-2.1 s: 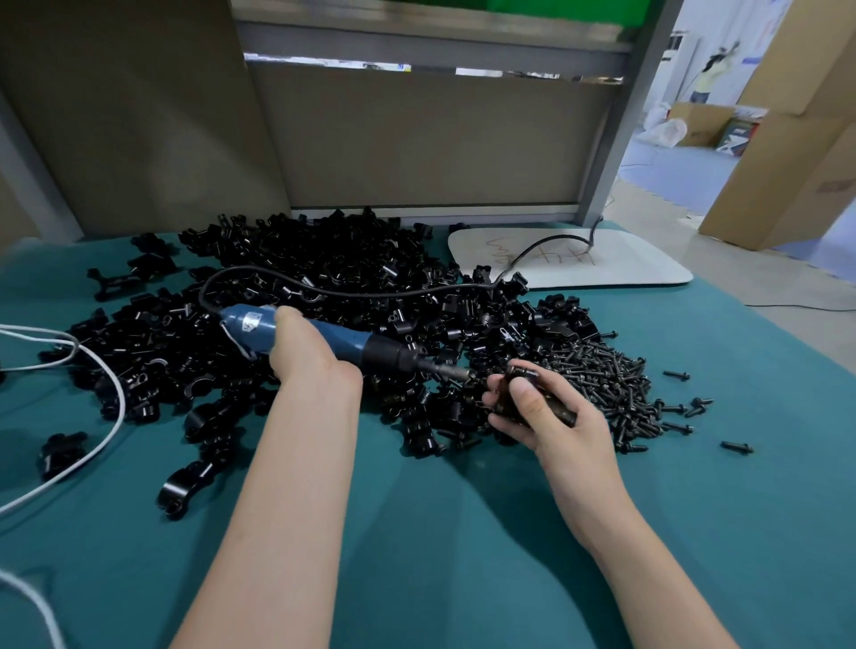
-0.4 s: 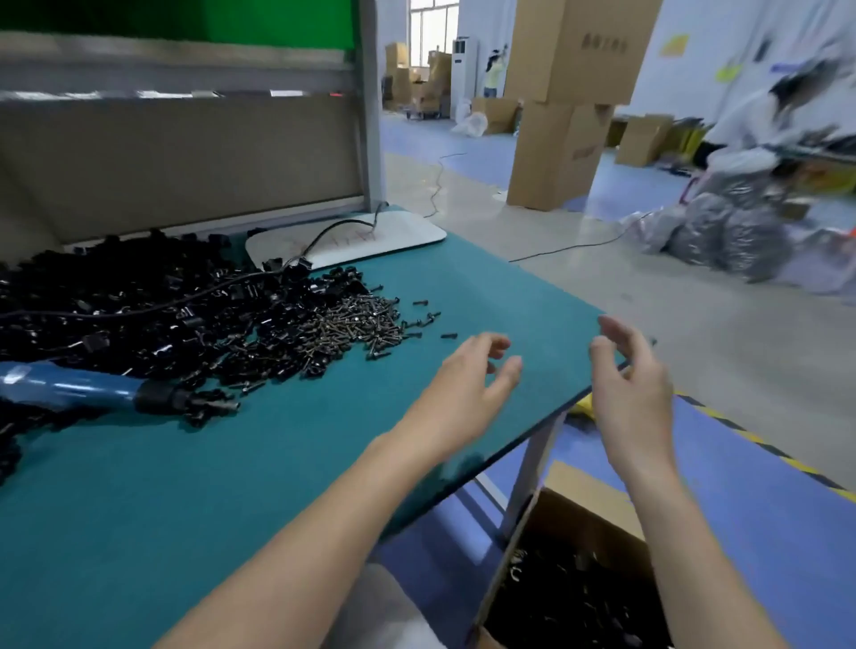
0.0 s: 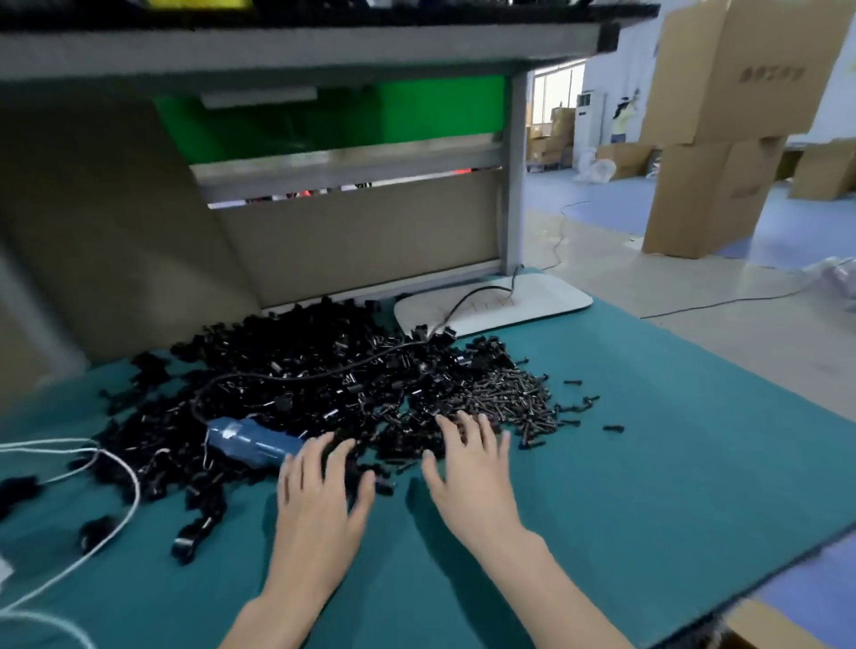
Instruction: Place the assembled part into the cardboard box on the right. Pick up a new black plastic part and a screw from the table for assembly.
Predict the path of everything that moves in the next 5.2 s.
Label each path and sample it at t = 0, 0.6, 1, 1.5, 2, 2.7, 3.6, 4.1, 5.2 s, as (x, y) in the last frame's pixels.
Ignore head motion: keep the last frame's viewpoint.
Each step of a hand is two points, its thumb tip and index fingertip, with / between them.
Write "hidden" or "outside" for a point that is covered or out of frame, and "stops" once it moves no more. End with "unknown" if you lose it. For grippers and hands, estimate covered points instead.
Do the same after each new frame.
black plastic clamp part: hidden hidden hidden hidden hidden (430, 345) (353, 363) (358, 361) (430, 340)
black plastic clamp half: hidden hidden hidden hidden (338, 384) (330, 366) (347, 365) (352, 363) hidden
left hand: (366, 475)/(347, 448) (355, 416)/(362, 424) (367, 418)/(369, 414) (369, 404)/(372, 394) (350, 376)/(359, 372) (339, 363)/(340, 349) (343, 364)/(352, 348) (360, 375)/(356, 351) (349, 431)/(362, 409)
right hand: (428, 445)/(439, 408) (377, 407)/(390, 414) (389, 390)/(388, 396) (422, 392)/(420, 384) (453, 360)/(474, 340) (416, 351)/(415, 339) (352, 358)/(353, 348) (356, 354)/(356, 345) (432, 329)/(424, 322)

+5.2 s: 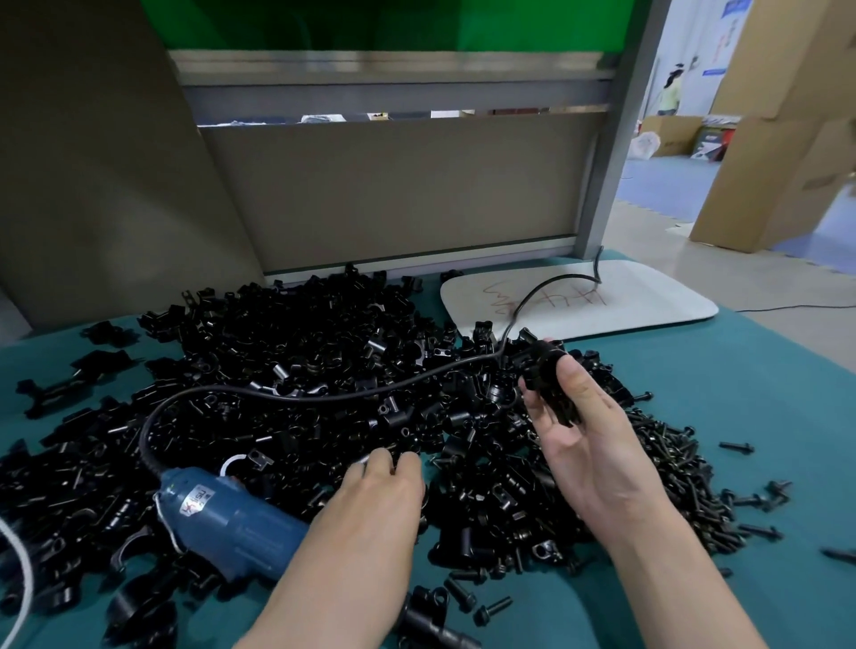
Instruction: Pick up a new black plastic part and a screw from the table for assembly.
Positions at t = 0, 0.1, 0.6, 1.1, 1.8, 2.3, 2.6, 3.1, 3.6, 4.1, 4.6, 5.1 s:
black plastic clamp part: (554, 384) (551, 384) (548, 380) (459, 412) (438, 443) (435, 444) (436, 445) (432, 443) (428, 445) (431, 450) stops
dark metal screw: hidden hidden (406, 450) (412, 413) (417, 429) (414, 431) stops
left hand: (396, 511)/(422, 483) (400, 497)/(429, 468) (413, 446)/(435, 444) (393, 423)/(399, 391) (411, 418)/(420, 425) (410, 424)/(421, 430) (411, 432)/(420, 419) (408, 438)/(417, 431) (405, 421)/(401, 457) (404, 426)/(410, 442) (403, 423)/(412, 453) (405, 435)/(409, 440)
right hand: (563, 366)/(540, 348) (562, 365)/(536, 347) (561, 366)/(537, 350) (461, 422)/(451, 383) (426, 462)/(413, 418) (424, 469)/(410, 424) (427, 469)/(413, 427) (427, 467)/(412, 423) (423, 472)/(405, 421) (421, 472)/(405, 419) (419, 472)/(403, 426) (418, 472)/(405, 428)

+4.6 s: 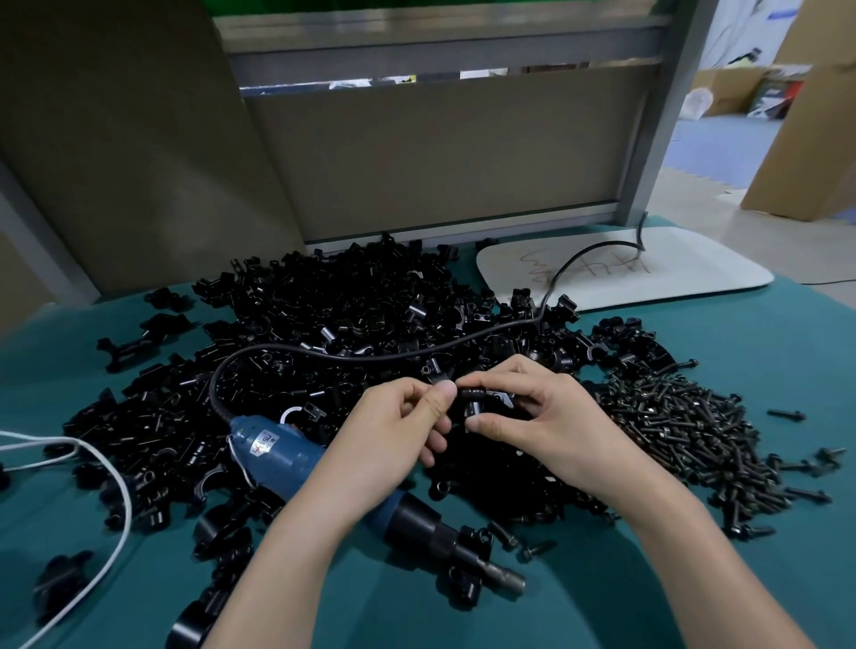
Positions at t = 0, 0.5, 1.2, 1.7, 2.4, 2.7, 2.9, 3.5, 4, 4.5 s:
black plastic clamp part: (481, 404) (483, 405) (487, 381) (484, 393) (536, 360) (772, 325) (778, 324) (621, 333) (548, 356) (542, 362)
dark metal screw: (460, 389) (462, 392) (454, 366) (452, 381) (493, 370) (648, 355) (753, 345) hidden hidden hidden
dark metal screw: hidden hidden hidden hidden hidden hidden hidden (558, 329) (520, 349) (521, 355)
left hand: (449, 380)/(457, 409) (452, 391)/(455, 396) (444, 350)/(458, 387) (448, 374)/(455, 405) (484, 369)/(485, 358) (630, 393)/(632, 384) (622, 397)/(620, 385) (556, 323)/(576, 338) (523, 351)/(532, 334) (524, 357)/(523, 342)
right hand: (466, 425)/(451, 381) (466, 424)/(453, 384) (454, 386)/(449, 357) (451, 405)/(448, 373) (525, 351)/(510, 334) (807, 304)/(755, 289) (806, 303)/(774, 290) (634, 314)/(593, 310) (556, 335)/(525, 331) (546, 338)/(510, 339)

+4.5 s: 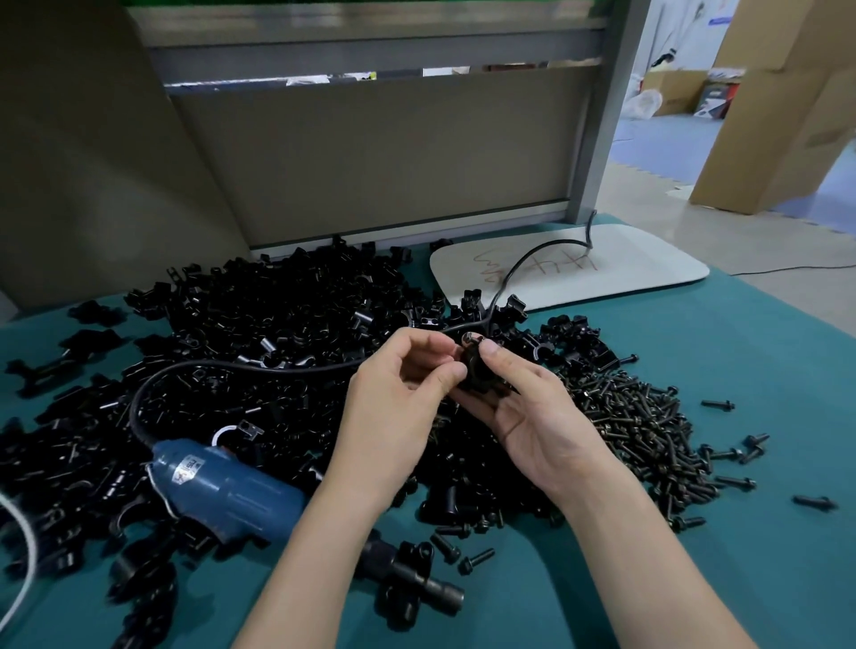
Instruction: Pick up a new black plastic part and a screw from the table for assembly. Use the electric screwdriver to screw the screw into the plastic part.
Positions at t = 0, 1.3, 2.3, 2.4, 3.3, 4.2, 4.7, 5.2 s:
blue electric screwdriver: (278, 513) (278, 513) (278, 513) (278, 513) (289, 521) (280, 289) (255, 365) (256, 372)
black plastic clamp part: (481, 367) (472, 370) (471, 376) (474, 376) (479, 373) (482, 365) (463, 380) (460, 380)
dark metal screw: (457, 361) (448, 378) (446, 387) (449, 387) hidden hidden hidden hidden
left hand: (462, 363)/(459, 348) (451, 364)/(454, 392) (454, 387)/(457, 391) (454, 386)/(458, 385) (233, 453)/(184, 486) (299, 243)/(291, 257) (246, 309)/(245, 328) (255, 318)/(255, 337)
right hand: (482, 343)/(451, 344) (475, 354)/(451, 340) (468, 358)/(444, 354) (471, 354)/(445, 357) (476, 346)/(452, 347) (477, 344)/(455, 340) (455, 365)/(440, 357) (449, 369)/(435, 356)

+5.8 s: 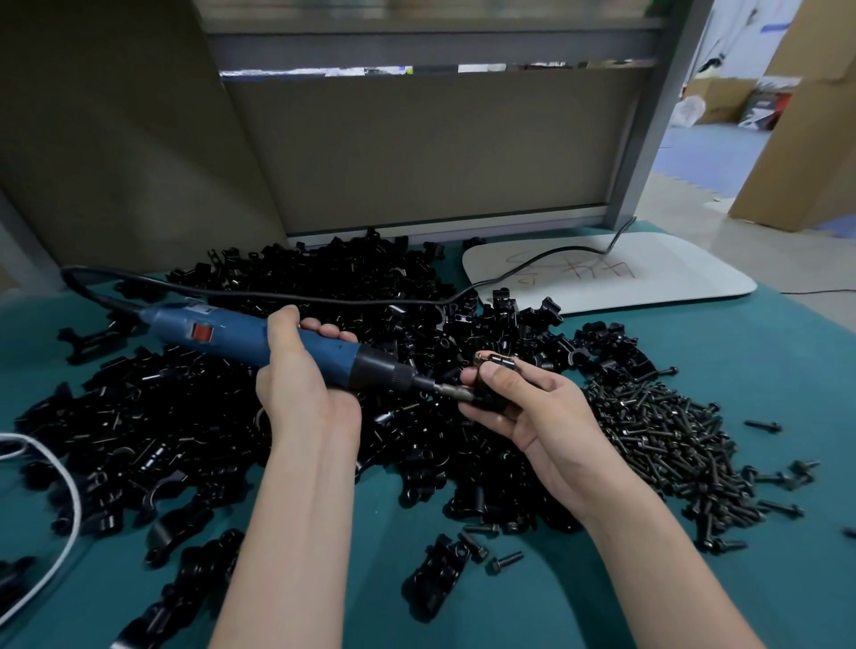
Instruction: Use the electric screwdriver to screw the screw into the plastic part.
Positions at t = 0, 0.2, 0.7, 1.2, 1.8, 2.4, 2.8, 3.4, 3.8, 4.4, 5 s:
blue electric screwdriver: (305, 352) (304, 352) (308, 353) (310, 354) (310, 355) (309, 356) (311, 357) (281, 370) (293, 367) stops
left hand: (310, 304)/(303, 318) (311, 302)/(304, 319) (315, 305)/(307, 316) (318, 308)/(310, 318) (319, 313)/(311, 326) (318, 312)/(311, 326) (320, 313)/(311, 327) (267, 320)/(265, 337) (284, 319)/(280, 335) (284, 323)/(282, 339) (291, 323)/(283, 337)
right hand: (484, 366)/(469, 356) (483, 368)/(468, 361) (486, 364)/(469, 358) (484, 365)/(469, 359) (482, 361)/(467, 357) (479, 365)/(465, 365) (479, 365)/(465, 367) (481, 364)/(471, 339) (456, 383)/(449, 358) (447, 399)/(443, 369) (450, 392)/(446, 364)

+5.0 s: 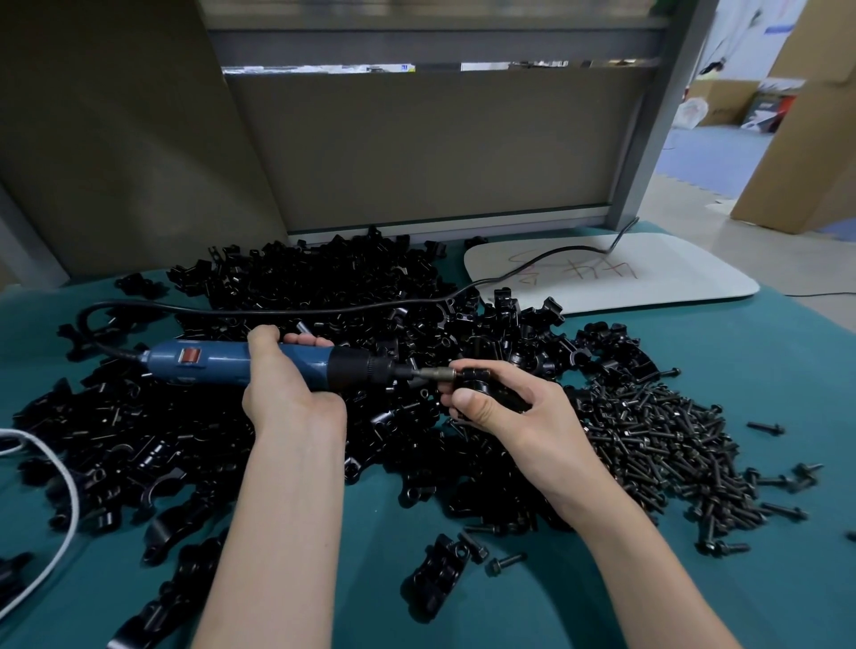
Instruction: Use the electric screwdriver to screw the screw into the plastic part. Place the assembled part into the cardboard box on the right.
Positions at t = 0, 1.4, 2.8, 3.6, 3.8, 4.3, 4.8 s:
blue electric screwdriver: (297, 367) (299, 371) (285, 400) (305, 518) stops
black plastic clamp part: (481, 388) (482, 390) (500, 382) outside hidden hidden hidden
left hand: (291, 320)/(283, 334) (298, 331)/(297, 345) (274, 351)/(260, 356) outside unknown
right hand: (451, 390)/(447, 362) (445, 394)/(445, 365) (504, 369)/(489, 353) outside unknown

